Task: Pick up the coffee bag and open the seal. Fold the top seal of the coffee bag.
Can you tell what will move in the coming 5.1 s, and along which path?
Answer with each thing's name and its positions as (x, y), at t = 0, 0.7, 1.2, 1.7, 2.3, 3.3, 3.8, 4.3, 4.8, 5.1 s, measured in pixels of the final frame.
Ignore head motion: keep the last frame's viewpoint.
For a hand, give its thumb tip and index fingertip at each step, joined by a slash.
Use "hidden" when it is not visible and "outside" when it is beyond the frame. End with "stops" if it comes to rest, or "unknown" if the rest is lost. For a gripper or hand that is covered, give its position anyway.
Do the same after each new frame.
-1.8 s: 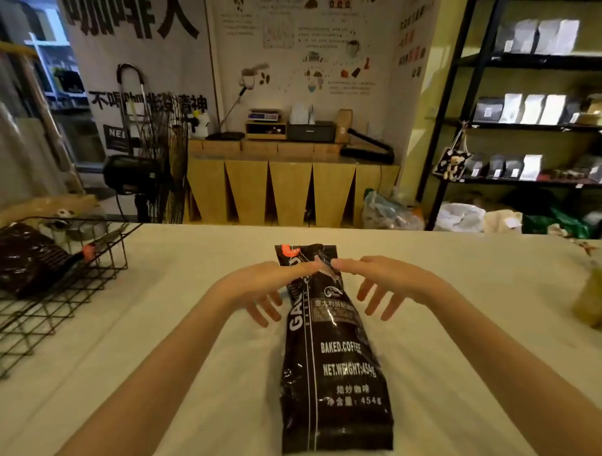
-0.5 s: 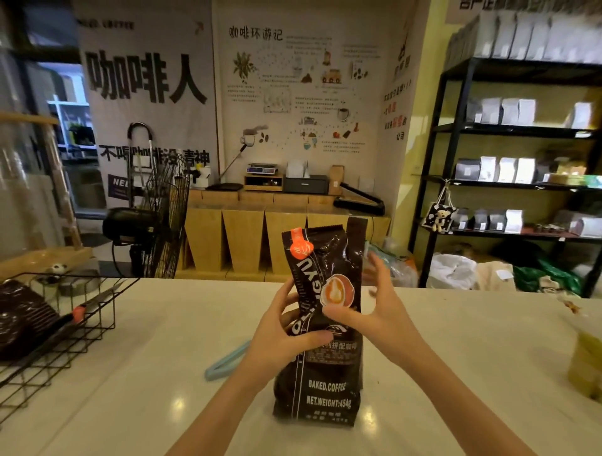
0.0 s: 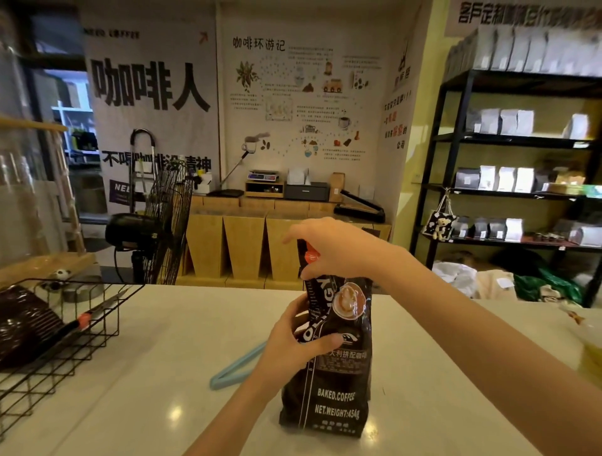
dark brown GAOLINGYU coffee bag: (332, 336) (342, 335) (342, 337) (341, 337) (343, 333) (352, 336) (352, 332) (355, 334) stops
left hand: (344, 335)/(321, 292) (339, 321)/(330, 294) (341, 325)/(328, 303) (329, 314)/(319, 298) (323, 300)/(329, 294) (343, 305)/(339, 296) (336, 296)/(330, 284) (372, 284)/(357, 257) (358, 268)/(345, 245) (421, 232)/(395, 192)
right hand: (298, 271)/(279, 235) (306, 248)/(318, 244) (310, 238)/(320, 236) (303, 240)/(302, 227) (289, 275)/(305, 265) (280, 246)/(322, 251) (340, 217)/(352, 182) (352, 332)/(360, 295) (351, 332)/(359, 300) (361, 321)/(360, 295)

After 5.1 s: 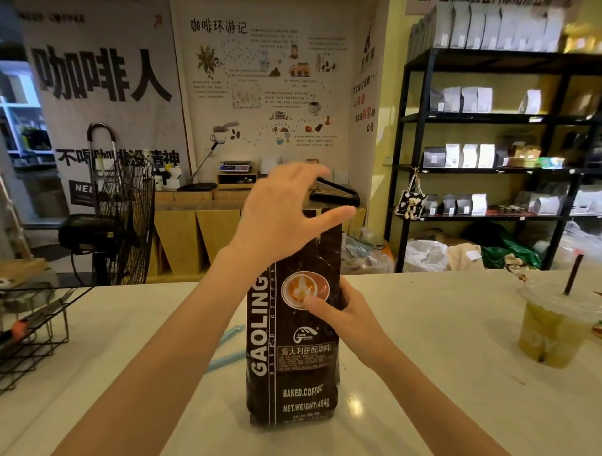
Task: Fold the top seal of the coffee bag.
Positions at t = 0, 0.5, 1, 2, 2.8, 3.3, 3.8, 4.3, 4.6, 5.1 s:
dark brown GAOLINGYU coffee bag: (294, 318) (289, 317) (280, 320) (279, 323) (278, 321) (277, 320) (279, 335) stops
left hand: (355, 205)/(332, 167) (328, 191)/(314, 215) (331, 200)/(306, 226) (321, 198)/(306, 179) (245, 262)/(256, 268) (261, 252)/(271, 232) (270, 272)/(266, 242) (263, 269)/(266, 271) (261, 271)/(269, 270) (260, 266)/(267, 272)
right hand: (303, 301)/(305, 276) (318, 306)/(315, 294) (310, 311)/(308, 306) (302, 287)/(300, 261) (304, 265)/(309, 232) (305, 269)/(301, 238) (307, 270)/(299, 251) (303, 269)/(296, 263) (304, 268)/(294, 267) (292, 264)/(290, 268)

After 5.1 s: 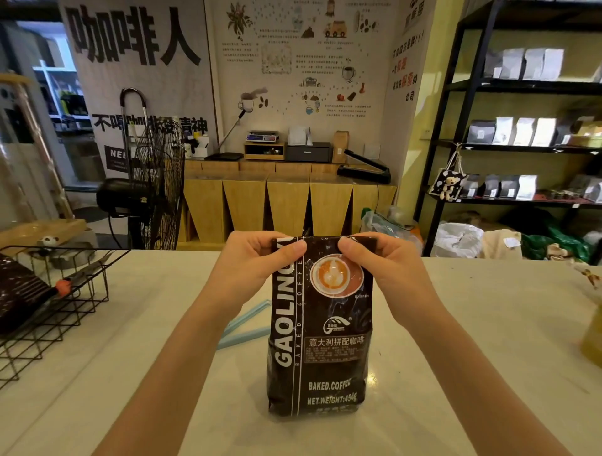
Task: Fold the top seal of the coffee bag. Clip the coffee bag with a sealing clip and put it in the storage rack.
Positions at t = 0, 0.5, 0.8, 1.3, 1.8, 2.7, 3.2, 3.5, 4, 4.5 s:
light blue sealing clip: (244, 328) (244, 328) (238, 330) (283, 216) (333, 247) (328, 243) (340, 245) (343, 245) (341, 247) (329, 251)
left hand: (304, 243)/(312, 250) (262, 324)/(266, 300) (228, 350)/(227, 337) (254, 246)/(266, 237) (300, 251)/(304, 225) (293, 248)/(298, 225) (368, 238)/(366, 218) (365, 239)/(363, 225) (361, 251)/(345, 216) (296, 297)/(277, 272)
right hand: (339, 243)/(337, 246) (347, 242)/(338, 247) (346, 240)/(340, 247) (347, 241)/(335, 246) (347, 242)/(337, 246) (367, 250)/(356, 237) (365, 250)/(363, 240) (374, 252)/(357, 238) (364, 249)/(357, 235) (330, 289)/(338, 246)

